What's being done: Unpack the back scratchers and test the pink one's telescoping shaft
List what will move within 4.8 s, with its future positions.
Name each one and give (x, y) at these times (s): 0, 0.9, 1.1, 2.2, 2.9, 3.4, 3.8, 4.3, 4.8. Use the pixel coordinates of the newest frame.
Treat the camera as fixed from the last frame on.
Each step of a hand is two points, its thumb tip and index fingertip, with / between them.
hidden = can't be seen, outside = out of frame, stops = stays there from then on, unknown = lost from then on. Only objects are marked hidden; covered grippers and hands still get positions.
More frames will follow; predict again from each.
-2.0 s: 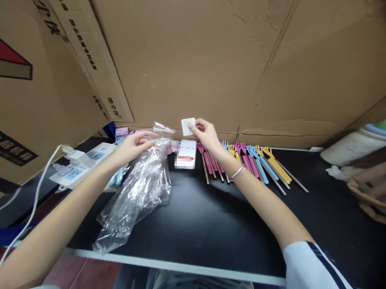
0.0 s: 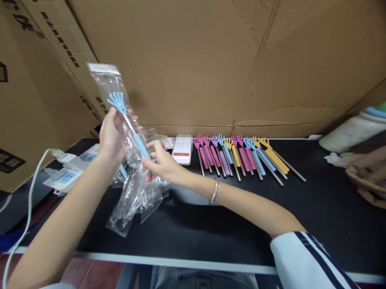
blue back scratcher with metal shaft: (128, 122) (196, 156) (213, 164) (210, 193) stops
blue handle grip: (142, 148) (221, 168) (237, 180) (242, 209) stops
clear plastic sleeve: (124, 116) (78, 138) (102, 149) (144, 175) (130, 178) (90, 178) (87, 185) (119, 176) (140, 159)
white label card: (104, 70) (15, 97) (80, 107) (204, 164) (198, 158) (183, 133) (168, 141) hidden hidden
pile of empty clear plastic sleeves: (140, 189) (140, 189) (140, 189) (140, 189) (140, 189) (140, 189) (140, 189) (140, 189) (136, 182)
left hand: (116, 110)/(128, 113) (26, 110)/(42, 99) (89, 122)/(92, 114) (199, 164)/(196, 163) (184, 157)/(183, 158) (143, 173)/(147, 169) (136, 173)/(136, 174) (132, 148)/(132, 146) (125, 122)/(109, 115)
right hand: (140, 161)/(144, 152) (223, 174)/(219, 172) (238, 188)/(235, 186) (217, 175)/(212, 168) (202, 159)/(208, 159) (182, 133)/(182, 135) (172, 137)/(168, 137) (172, 178)/(170, 169) (174, 168)/(169, 160)

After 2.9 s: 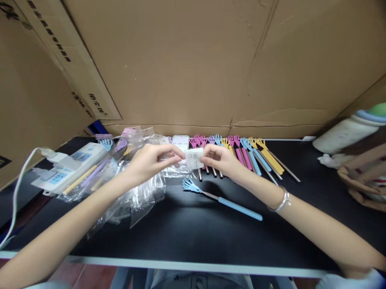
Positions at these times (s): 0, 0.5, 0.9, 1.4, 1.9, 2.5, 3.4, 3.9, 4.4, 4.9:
blue back scratcher with metal shaft: (207, 193) (207, 193) (207, 193) (207, 193) (207, 193) (207, 193) (207, 193) (201, 188) (191, 233) (174, 194)
blue handle grip: (240, 209) (240, 209) (240, 209) (240, 209) (240, 209) (240, 209) (240, 209) (230, 204) (277, 257) hidden
clear plastic sleeve: (124, 178) (80, 178) (77, 184) (112, 175) (135, 159) (131, 175) (136, 173) hidden hidden hidden
white label card: (194, 158) (180, 132) (165, 140) hidden hidden hidden hidden hidden hidden hidden
pile of empty clear plastic sleeves: (138, 183) (138, 183) (138, 183) (138, 183) (131, 182) (127, 186) (134, 183) (138, 182) stops
left hand: (181, 157)/(179, 158) (139, 173)/(142, 169) (131, 173)/(131, 174) (127, 147)/(127, 145) (120, 120)/(103, 112) (109, 168)/(105, 168) (123, 176)/(115, 186) (142, 168)/(138, 172) (234, 236)/(216, 231) (169, 196)/(165, 195)
right hand: (199, 160)/(205, 160) (179, 133)/(179, 135) (169, 136)/(165, 136) (169, 178)/(166, 169) (170, 168)/(165, 160) (156, 183)/(151, 179) (150, 177)/(151, 172) (216, 201)/(221, 199) (254, 242)/(240, 230) unknown

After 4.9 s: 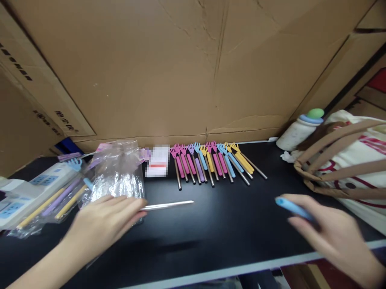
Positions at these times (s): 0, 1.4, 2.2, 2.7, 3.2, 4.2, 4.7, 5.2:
blue back scratcher with metal shaft: (151, 207) (241, 160) stops
blue back scratcher with metal shaft: (81, 173) (81, 173) (81, 173) (81, 173) (96, 165) (126, 147) (133, 155) (127, 179)
blue handle grip: (89, 184) (89, 184) (89, 184) (89, 184) (106, 180) (154, 167) (156, 177) (158, 196)
clear plastic sleeve: (82, 175) (82, 175) (82, 175) (82, 175) (93, 168) (125, 148) (129, 157) (73, 139)
purple label card: (69, 156) (69, 156) (69, 156) (69, 156) (72, 145) (80, 114) (89, 118) (23, 102)
left hand: (140, 209)/(138, 209) (97, 184)/(104, 179) (71, 186)/(71, 179) (82, 182)/(74, 188) unknown

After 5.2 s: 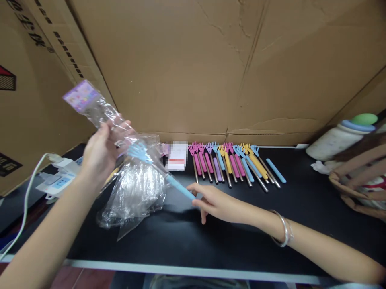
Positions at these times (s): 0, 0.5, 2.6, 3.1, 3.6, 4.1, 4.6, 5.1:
blue back scratcher with metal shaft: (157, 169) (221, 171) (153, 179) (214, 167) (228, 166) (278, 164) (273, 163) (275, 167)
blue handle grip: (182, 189) (245, 208) (320, 174) (267, 157) (282, 165) stops
clear plastic sleeve: (115, 128) (129, 170) (156, 163) stops
purple label card: (81, 96) (125, 135) (137, 139) stops
left hand: (106, 121)/(118, 117) (132, 147)/(123, 139) (140, 185)/(142, 182) (211, 167)/(212, 167) (233, 170)/(242, 170) (189, 181)/(197, 185) (141, 176)/(147, 174) (112, 169)/(113, 167)
right hand: (192, 202)/(186, 199) (255, 222)/(244, 220) (320, 180)/(318, 180) (262, 159)/(256, 159) (244, 189)/(234, 177) (282, 171)/(281, 169) (278, 169)/(278, 168) (278, 168)/(280, 169)

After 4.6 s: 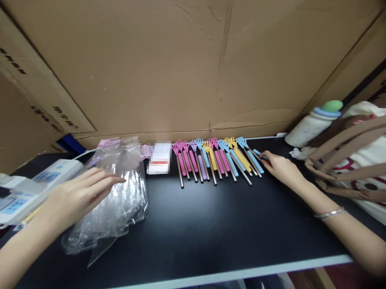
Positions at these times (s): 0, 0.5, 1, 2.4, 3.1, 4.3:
clear plastic sleeve: (112, 169) (112, 169) (112, 169) (112, 185) (178, 229) (155, 240)
purple label card: (109, 144) (109, 144) (109, 144) (125, 136) (201, 169) (193, 184)
left hand: (111, 187)/(120, 183) (80, 181)/(83, 178) (96, 177)/(90, 184) (130, 180)/(129, 179) (180, 250)/(178, 243) (188, 187)/(191, 182)
right hand: (261, 160)/(261, 158) (261, 159)/(262, 159) (273, 162)/(272, 160) (222, 173)/(221, 175) (204, 168)/(207, 160) (196, 183)/(192, 176)

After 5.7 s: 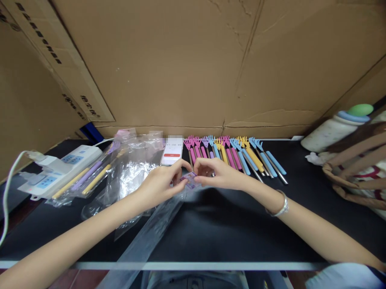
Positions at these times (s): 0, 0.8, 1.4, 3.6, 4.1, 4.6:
clear plastic sleeve: (154, 229) (112, 183) (113, 187) hidden hidden hidden
purple label card: (191, 180) (171, 136) (161, 141) hidden hidden hidden
pile of empty clear plastic sleeves: (131, 177) (131, 177) (131, 177) (104, 179) (101, 178) (110, 178)
bunch of packaged yellow and purple back scratchers: (84, 177) (84, 177) (84, 177) (26, 131) (17, 130) (6, 129)
left hand: (185, 180)/(189, 172) (126, 140)/(122, 135) (130, 160)/(130, 147) (52, 132)/(31, 122) unknown
right hand: (196, 179)/(197, 176) (173, 136)/(174, 131) (162, 138)/(161, 136) (98, 190)/(101, 181) (111, 161)/(106, 161) (153, 149)/(150, 148)

